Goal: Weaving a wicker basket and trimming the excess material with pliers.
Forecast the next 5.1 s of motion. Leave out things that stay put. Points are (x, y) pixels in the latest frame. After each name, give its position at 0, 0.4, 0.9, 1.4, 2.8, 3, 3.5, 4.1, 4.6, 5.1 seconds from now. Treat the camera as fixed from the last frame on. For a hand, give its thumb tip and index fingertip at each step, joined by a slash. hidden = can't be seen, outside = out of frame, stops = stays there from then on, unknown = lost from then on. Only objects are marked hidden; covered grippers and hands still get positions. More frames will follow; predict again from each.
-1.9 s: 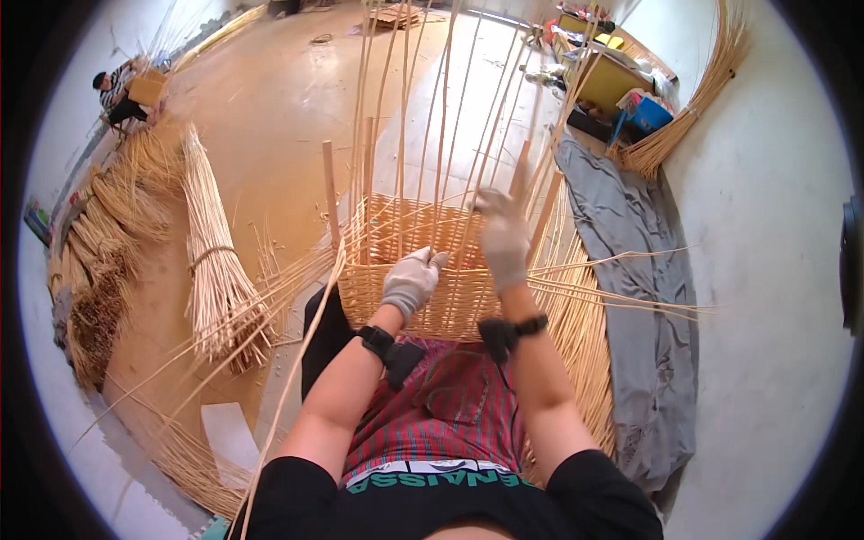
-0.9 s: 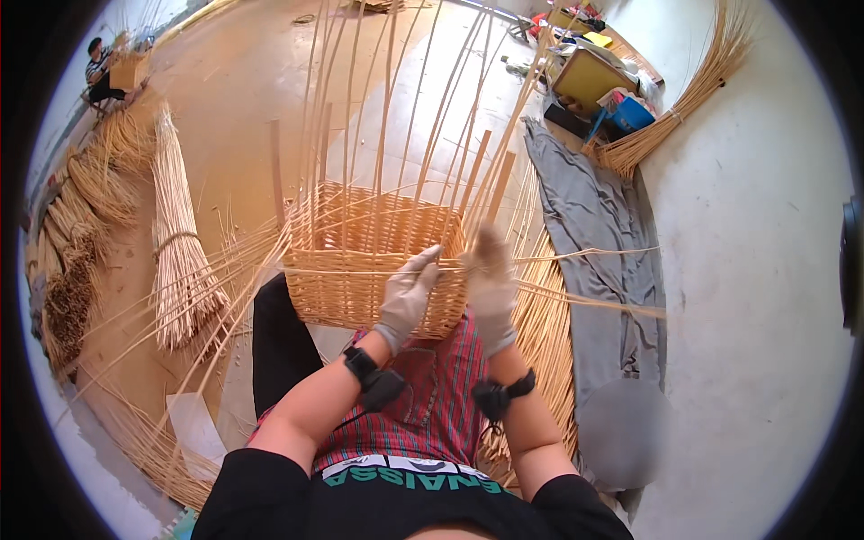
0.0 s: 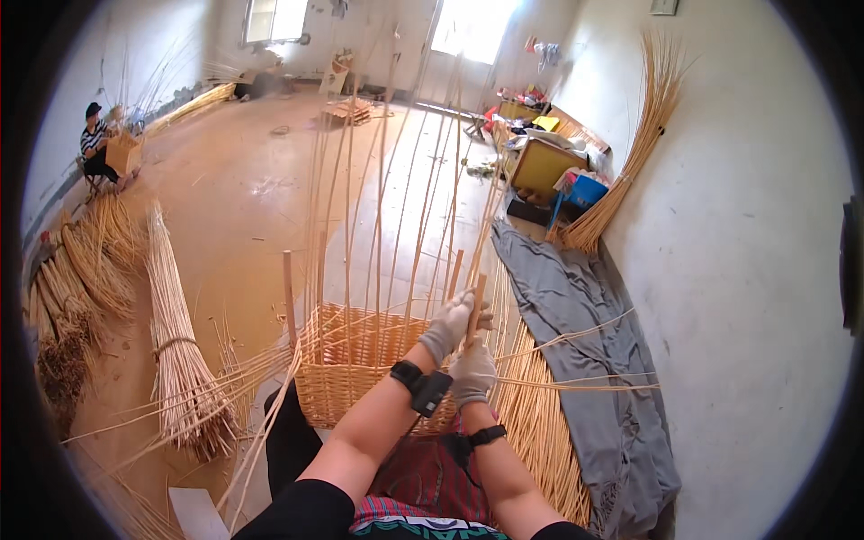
partly woven wicker basket: (378, 367) (394, 363) (386, 369) (386, 361) (387, 366) (386, 367) (382, 365) (387, 365) (396, 368) (400, 369)
left hand: (472, 297)/(480, 293) (331, 373)/(331, 369) (318, 381)/(315, 379) (336, 367)/(329, 328) (380, 360)/(373, 366) (376, 356)/(364, 361) (416, 390)/(432, 354) (415, 381)/(436, 359) (312, 376)/(313, 354) (321, 382)/(310, 360)
right hand: (459, 351)/(468, 348) (473, 339)/(495, 336) (334, 420)/(324, 404) (389, 377)/(383, 377) (426, 360)/(436, 343) (404, 302)/(420, 271) (465, 370)/(461, 367) (452, 394)/(452, 381) (333, 296)/(376, 318) (336, 303)/(359, 284)

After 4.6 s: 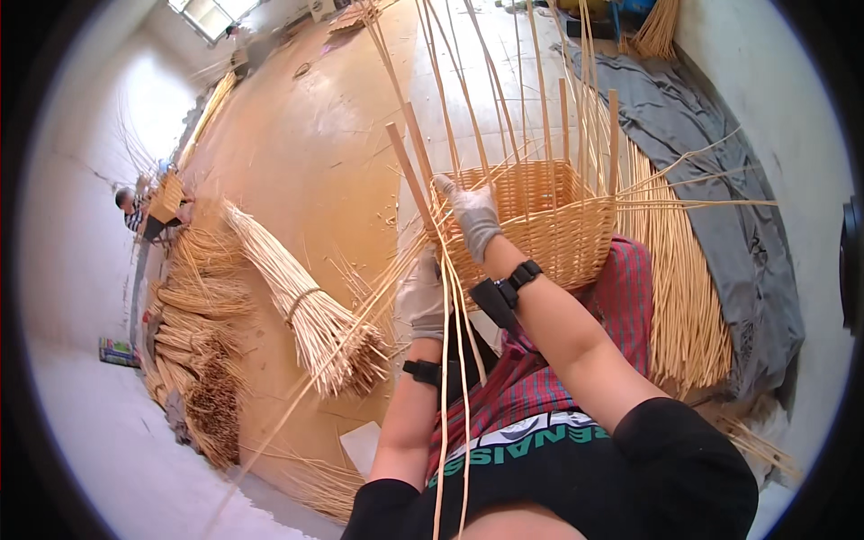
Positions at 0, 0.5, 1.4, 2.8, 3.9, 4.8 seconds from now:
partly woven wicker basket: (524, 229) (529, 231) (511, 227) (514, 228) (502, 233) (505, 229)
left hand: (440, 272)/(432, 248) (451, 273)/(433, 256) (475, 225)/(475, 225) (522, 213)/(505, 203) (440, 275)/(435, 266) (442, 256)/(436, 233)
right hand: (430, 180)/(484, 184) (433, 185)/(450, 155) (490, 179)/(486, 142) (593, 177)/(593, 166) (438, 330)/(437, 318) (462, 192)/(461, 144)

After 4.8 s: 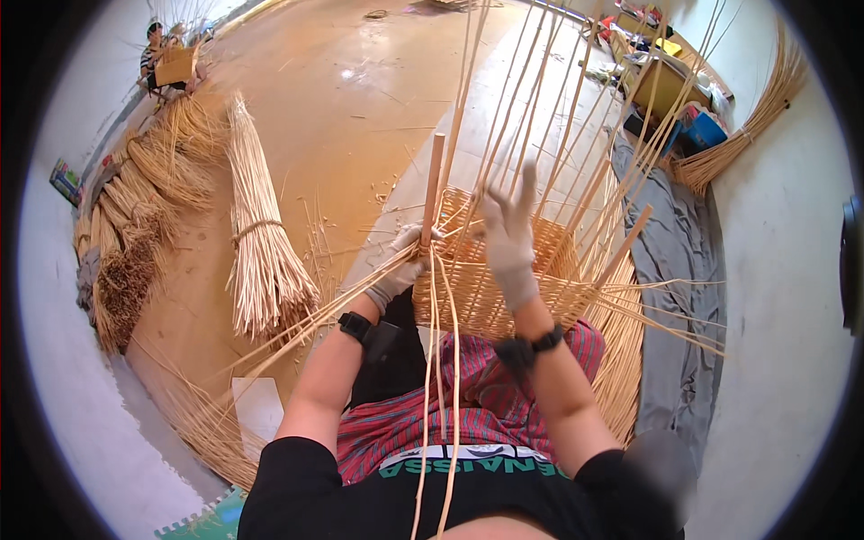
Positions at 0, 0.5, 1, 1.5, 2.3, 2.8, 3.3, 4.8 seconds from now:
left hand: (430, 260)/(438, 236) (443, 260)/(435, 240) (461, 267)/(461, 256) (493, 258)/(485, 247) (454, 275)/(443, 263) (426, 280)/(425, 253) (464, 251)/(473, 229) (554, 287)/(581, 257)
right hand: (489, 215)/(514, 173) (468, 234)/(477, 205) (514, 305)/(514, 289) (567, 272)/(589, 252) (556, 293)/(574, 273) (414, 342)/(379, 329) (527, 251)/(528, 246) (602, 256)/(618, 233)

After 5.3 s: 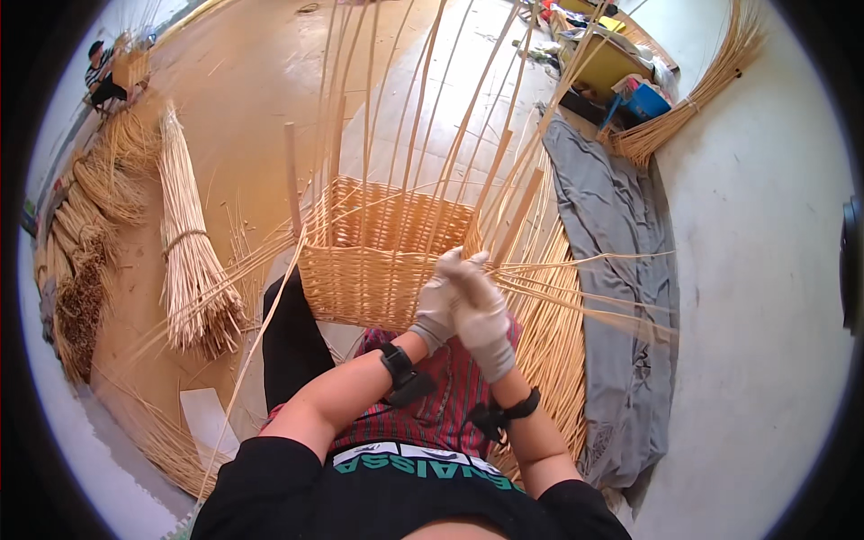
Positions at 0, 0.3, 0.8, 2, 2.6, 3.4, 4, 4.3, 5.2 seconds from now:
partly woven wicker basket: (391, 256) (396, 259) (409, 259) (400, 254) (406, 257) (403, 255) (409, 258) (420, 264) (410, 260)
left hand: (472, 280)/(476, 253) (463, 234)/(474, 227) (376, 275)/(376, 266) (343, 258)/(344, 234) (330, 248)/(334, 254) (437, 287)/(458, 250) (372, 281)/(375, 258) (330, 266)/(325, 236) (334, 265)/(314, 239)
right hand: (510, 266)/(522, 243) (484, 261)/(500, 260) (510, 246)/(523, 251) (400, 261)/(398, 249) (440, 270)/(439, 264) (488, 222)/(498, 187) (493, 283)/(491, 266) (352, 171)/(397, 187) (419, 233)/(407, 236)

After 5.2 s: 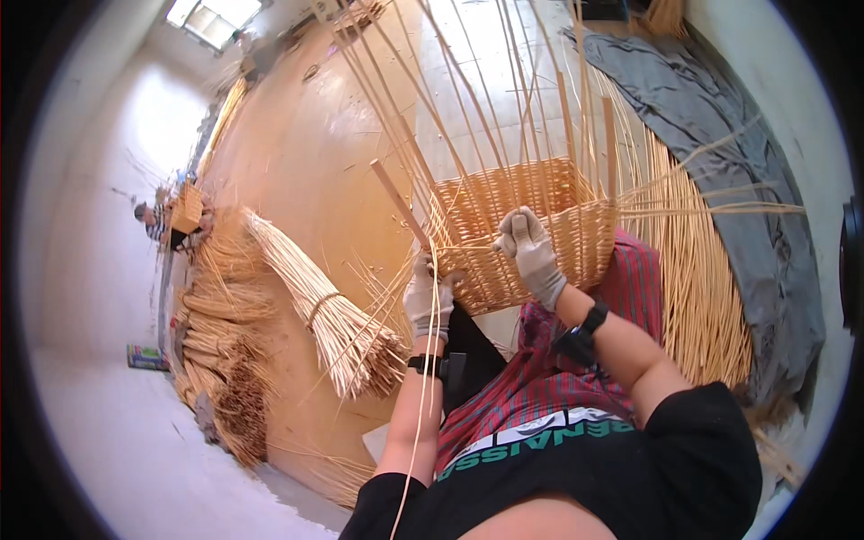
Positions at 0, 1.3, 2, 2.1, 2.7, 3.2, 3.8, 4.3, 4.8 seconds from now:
partly woven wicker basket: (521, 235) (516, 231) (509, 235) (506, 231) (486, 238) (507, 233) (520, 227) (510, 233) (523, 229)
left hand: (458, 271)/(430, 257) (550, 234)/(559, 202) (504, 257)/(498, 246) (442, 270)/(437, 266) (434, 259)/(431, 241) (453, 250)/(442, 241) (499, 226)/(486, 222) (552, 242)/(557, 200) (448, 251)/(434, 253)
right hand: (516, 207)/(506, 215) (621, 197)/(618, 179) (657, 187)/(665, 156) (594, 231)/(596, 205) (472, 318)/(460, 312) (476, 209)/(478, 170) (504, 172)/(496, 139) (587, 176)/(588, 139) (499, 290)/(489, 282)

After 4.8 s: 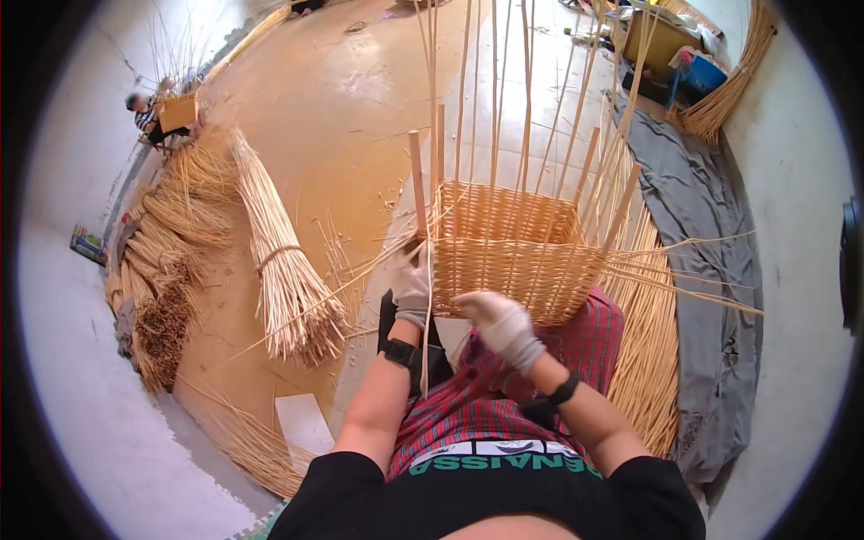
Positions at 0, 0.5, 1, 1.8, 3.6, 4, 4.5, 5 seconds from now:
partly woven wicker basket: (510, 254) (505, 253) (498, 252) (501, 250) (492, 250) (507, 249) (505, 253) (498, 251)
left hand: (433, 248)/(417, 245) (453, 278)/(450, 248) (487, 266)/(499, 232) (418, 264)/(414, 261) (492, 267)/(499, 236) (429, 263)/(414, 236) (421, 261)/(416, 243) (465, 275)/(463, 235)
right hand: (473, 303)/(465, 292) (498, 238)/(494, 230) (556, 246)/(560, 231) (435, 305)/(420, 294) (555, 291)/(571, 262) (432, 183)/(452, 188) (462, 212)/(471, 188) (511, 211)/(503, 201)

